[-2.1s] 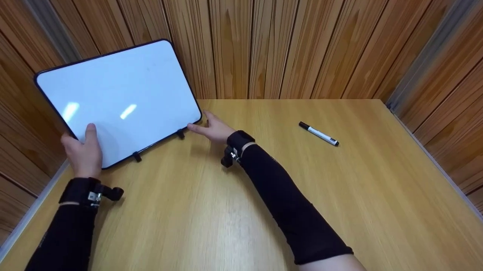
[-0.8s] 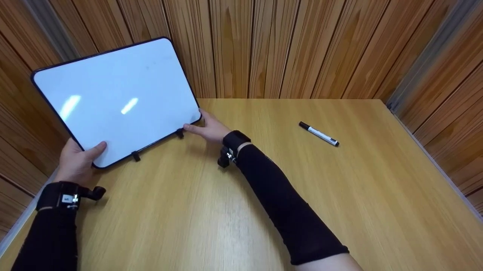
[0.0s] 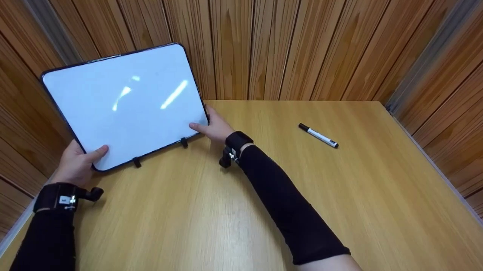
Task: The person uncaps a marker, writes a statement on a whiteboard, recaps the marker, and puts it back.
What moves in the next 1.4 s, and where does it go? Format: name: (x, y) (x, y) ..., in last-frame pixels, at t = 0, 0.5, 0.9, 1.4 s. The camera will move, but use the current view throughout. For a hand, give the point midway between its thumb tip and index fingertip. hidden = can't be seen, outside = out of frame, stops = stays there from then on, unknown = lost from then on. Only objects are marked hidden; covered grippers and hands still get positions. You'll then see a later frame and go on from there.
black-framed whiteboard: (127, 105) (132, 107) (140, 107) (140, 107)
left hand: (108, 139) (113, 139) (119, 138) (120, 139)
right hand: (203, 115) (207, 116) (213, 117) (213, 119)

